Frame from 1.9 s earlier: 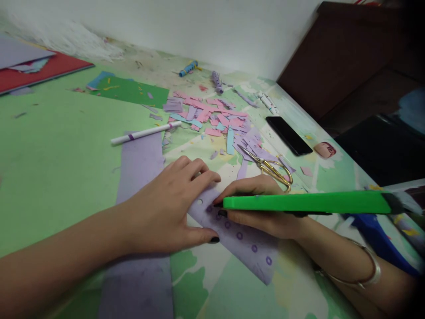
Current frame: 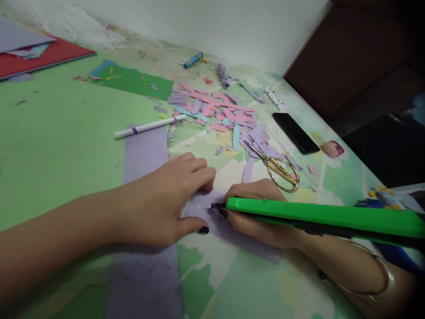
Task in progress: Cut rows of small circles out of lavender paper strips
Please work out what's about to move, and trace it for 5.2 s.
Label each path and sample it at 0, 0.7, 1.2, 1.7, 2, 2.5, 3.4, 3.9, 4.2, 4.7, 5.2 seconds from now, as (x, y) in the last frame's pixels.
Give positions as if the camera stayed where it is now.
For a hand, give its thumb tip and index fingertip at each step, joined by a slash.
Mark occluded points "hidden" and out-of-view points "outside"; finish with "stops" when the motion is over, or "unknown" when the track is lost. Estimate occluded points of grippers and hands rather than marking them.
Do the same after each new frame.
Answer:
green utility knife: (322, 219) (330, 223) (328, 242) (321, 228) (320, 231) (324, 257) (310, 299) (295, 300) (293, 301) (291, 299) (278, 306)
short lavender paper strip with drawn circles: (232, 225) (233, 226) (233, 222) (231, 215) (231, 216) (231, 215) (231, 209) (231, 208) (232, 209) (229, 209) (206, 199)
long lavender paper strip: (145, 223) (145, 223) (145, 223) (145, 223) (145, 223) (145, 223) (145, 223) (145, 223) (145, 223) (145, 223) (138, 232)
left hand: (206, 220)/(206, 200) (205, 218)/(206, 199) (215, 238)/(202, 205) (209, 231)/(205, 213) (211, 232)/(206, 213) (214, 223)/(211, 203) (207, 223)/(198, 217) (206, 219)/(204, 210) (208, 223)/(191, 216) (200, 210)/(199, 195) (165, 215)/(172, 213)
right hand: (232, 214)/(238, 222) (229, 212)/(236, 221) (234, 222)/(234, 231) (234, 220)/(236, 229) (233, 220)/(236, 229) (231, 226)/(233, 232) (229, 241)/(230, 239) (228, 237)/(230, 242) (227, 238)/(231, 243) (228, 233)/(228, 238) (213, 230)/(205, 230)

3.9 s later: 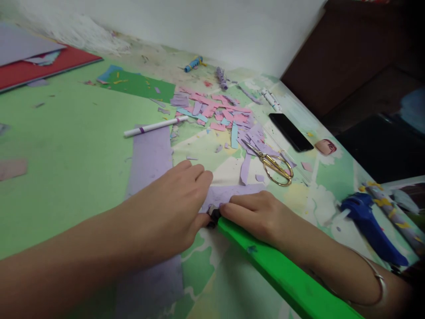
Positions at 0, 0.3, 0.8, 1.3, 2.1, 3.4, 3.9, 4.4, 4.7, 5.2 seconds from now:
green utility knife: (282, 270) (281, 271) (280, 270) (269, 275) (281, 205) (276, 173) (274, 175) (276, 175) (277, 180) (274, 170)
short lavender paper strip with drawn circles: (229, 198) (230, 199) (228, 199) (207, 190) (204, 188) (201, 190) (200, 190) (201, 190) (201, 189) (203, 187)
long lavender paper strip: (151, 213) (151, 213) (151, 213) (150, 216) (183, 226) (181, 219) stops
white marker with purple bands: (155, 126) (155, 126) (155, 126) (155, 125) (170, 132) stops
left hand: (207, 208)/(205, 201) (209, 212)/(193, 206) (201, 200)/(201, 188) (172, 202)/(177, 203) (183, 203)/(167, 213) (181, 202)/(160, 210) (180, 202)/(161, 210) (181, 202)/(160, 209) (183, 198)/(163, 209) (185, 196)/(167, 207)
right hand: (227, 222)/(228, 228) (225, 223)/(229, 228) (226, 219)/(227, 224) (213, 216)/(207, 217) (213, 214)/(214, 217) (211, 207)/(201, 206) (207, 206)/(201, 207) (208, 206)/(202, 205) (209, 203)/(204, 205) (212, 198)/(202, 197)

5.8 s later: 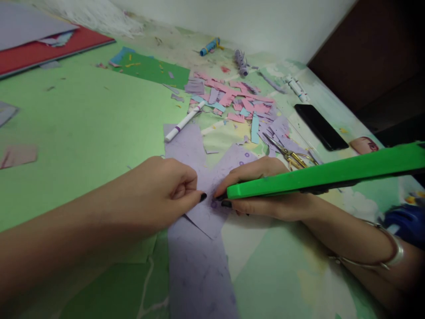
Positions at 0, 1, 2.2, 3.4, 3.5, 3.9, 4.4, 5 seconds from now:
left hand: (197, 195)/(180, 206) (196, 196)/(180, 207) (198, 197)/(180, 207) (198, 217)/(177, 221) (198, 215)/(188, 213) (199, 211)/(212, 196) (198, 211)/(211, 197) (198, 223)/(210, 197)

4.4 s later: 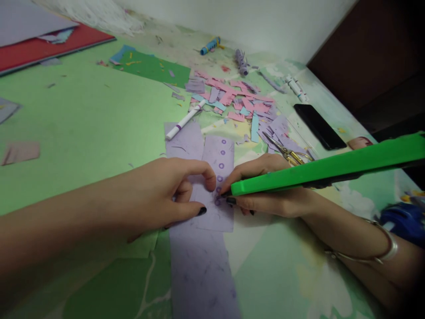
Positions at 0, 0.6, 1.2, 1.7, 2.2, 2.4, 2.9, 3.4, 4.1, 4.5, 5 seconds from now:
green utility knife: (323, 169) (326, 171) (326, 161) (322, 165) (323, 166) (324, 166) (321, 165) (326, 164) (325, 162) (324, 161) (327, 166)
short lavender paper strip with drawn circles: (216, 183) (215, 182) (205, 175) stops
left hand: (198, 208)/(211, 194) (199, 219)/(210, 194) (217, 220)/(208, 186) (214, 210)/(210, 188) (215, 212)/(213, 188) stops
right hand: (233, 200)/(225, 199) (234, 199)/(225, 197) (234, 190)/(226, 187) (231, 194)/(223, 190) (234, 194)/(225, 191) (235, 194)/(225, 191) (233, 194)/(224, 190) (233, 193)/(227, 191) stops

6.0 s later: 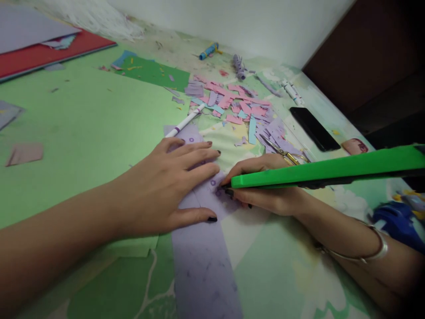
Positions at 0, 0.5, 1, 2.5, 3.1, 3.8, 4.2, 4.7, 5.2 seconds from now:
green utility knife: (325, 172) (324, 179) (313, 163) (322, 163) (318, 166) (317, 167) (320, 165) (319, 162) (338, 170)
short lavender paper strip with drawn circles: (203, 175) (196, 183) (194, 186) (195, 186) (197, 189) (197, 190) (197, 191) (197, 191) (186, 194)
left hand: (215, 214)/(221, 177) (210, 233)/(215, 176) (206, 203)/(216, 184) (210, 211)/(214, 183) (215, 208)/(208, 188) (215, 207)/(205, 191) (216, 208)/(205, 192) (216, 209)/(204, 192) (210, 189)/(196, 182)
right hand: (233, 191)/(227, 191) (232, 198)/(224, 195) (231, 194)/(223, 188) (234, 191)/(235, 196) (233, 192)/(232, 195) (233, 191)/(231, 193) (235, 192)/(234, 194) (236, 191)/(235, 191) (259, 143)/(248, 124)

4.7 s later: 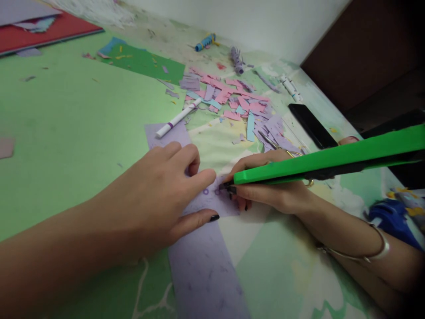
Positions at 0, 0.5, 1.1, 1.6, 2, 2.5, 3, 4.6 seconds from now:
green utility knife: (324, 161) (345, 170) (389, 234) (396, 290) (418, 318) (403, 294) hidden (343, 188)
short lavender paper strip with drawn circles: (193, 191) (180, 195) (180, 253) (191, 272) (202, 294) (210, 288) (197, 246) (187, 206)
left hand: (213, 210)/(201, 192) (206, 190)/(192, 182) (229, 202)/(223, 191) (242, 219)/(231, 203) (252, 242)/(244, 208) (247, 225)/(234, 209) (222, 283)/(254, 272) (193, 251)/(226, 234)
right hand: (234, 191)/(234, 191) (260, 140)/(248, 120) (259, 194)/(272, 166) (261, 202)/(285, 200) (262, 217)/(281, 204) (263, 207)/(275, 191) (286, 220)/(293, 186) (239, 197)/(229, 194)

